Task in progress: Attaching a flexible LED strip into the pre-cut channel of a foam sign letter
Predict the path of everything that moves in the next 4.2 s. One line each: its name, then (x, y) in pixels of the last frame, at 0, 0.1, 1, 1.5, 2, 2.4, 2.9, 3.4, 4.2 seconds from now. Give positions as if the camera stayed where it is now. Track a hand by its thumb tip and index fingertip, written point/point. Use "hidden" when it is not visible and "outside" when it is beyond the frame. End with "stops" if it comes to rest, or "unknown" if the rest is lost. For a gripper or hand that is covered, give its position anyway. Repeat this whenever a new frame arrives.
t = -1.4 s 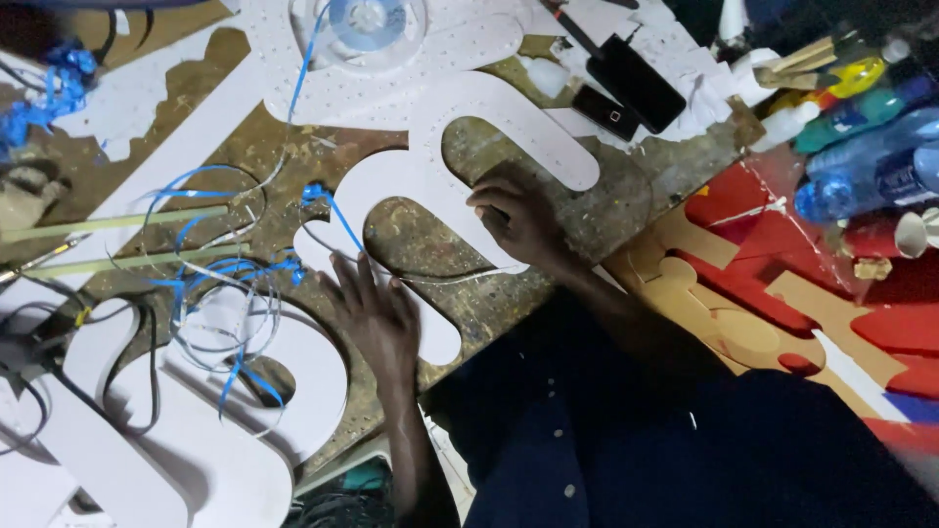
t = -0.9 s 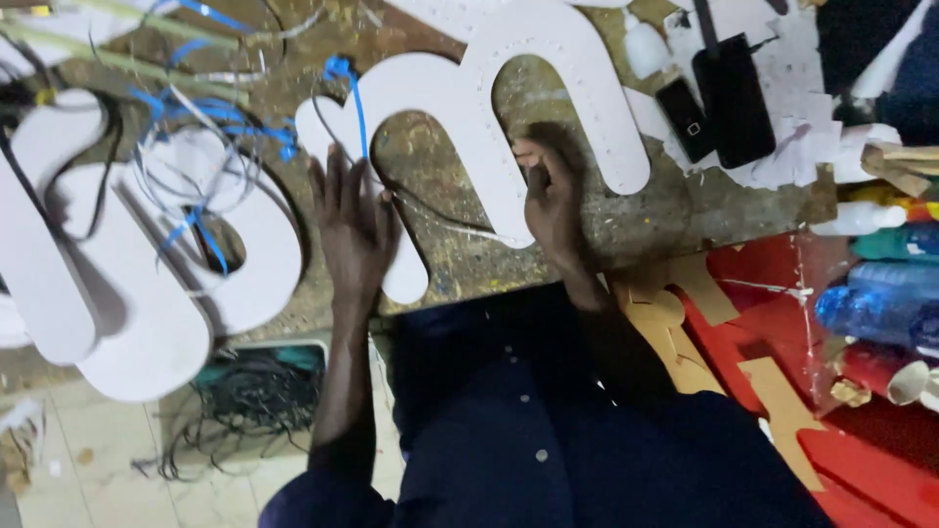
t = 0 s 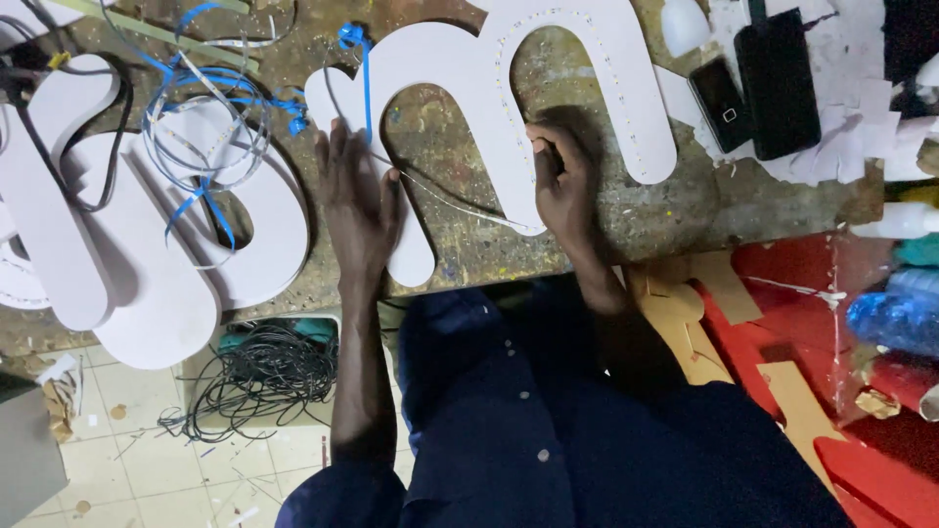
white foam letter m: (481, 88) (481, 88) (497, 96) (508, 98) (501, 95) stops
flexible white LED strip: (524, 229) (524, 227) (533, 227) (537, 224) (535, 220) (535, 221) (543, 222) stops
left hand: (397, 171)/(360, 132) (398, 170)/(361, 132) (404, 173)/(365, 135) (531, 197)/(520, 162) (539, 201)/(536, 169) (539, 195)/(537, 167) (545, 193)/(539, 167) stops
right hand: (543, 139)/(527, 125) (543, 139)/(528, 126) (543, 140)/(528, 128) (556, 138)/(542, 122) (547, 143)/(532, 128) (543, 143)/(529, 131) (652, 165)/(649, 161) (653, 173)/(649, 169) (644, 161)/(649, 165)

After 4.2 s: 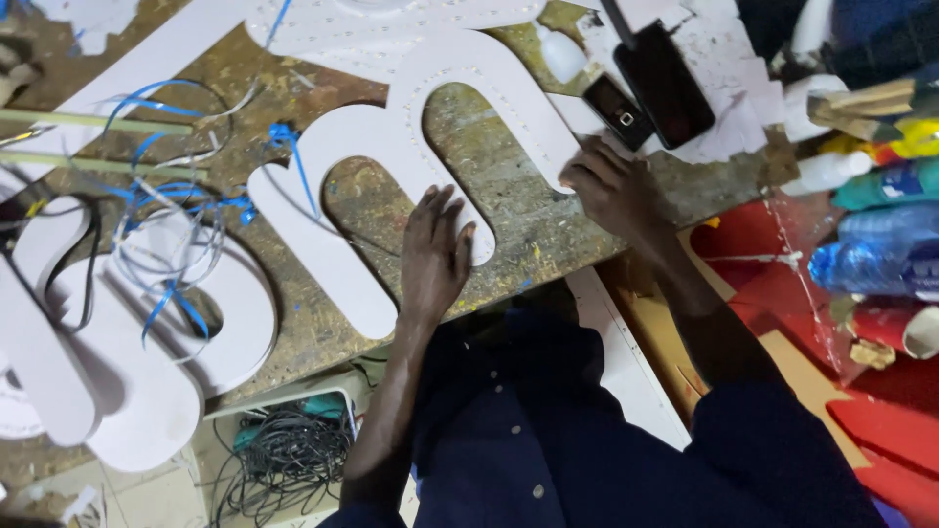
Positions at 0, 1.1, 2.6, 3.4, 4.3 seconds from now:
white foam letter m: (408, 150) (401, 160) (375, 157) stops
flexible white LED strip: (481, 249) (448, 167) (432, 210) (369, 252) (353, 300)
left hand: (475, 226)/(463, 203) (469, 237)/(455, 208) (388, 215)/(400, 238) (160, 272)/(158, 263) (429, 231)/(427, 226)
right hand: (557, 175)/(564, 177) (632, 113)/(663, 85) (504, 148)/(506, 155) (524, 142)/(518, 144) (450, 197)/(433, 185)

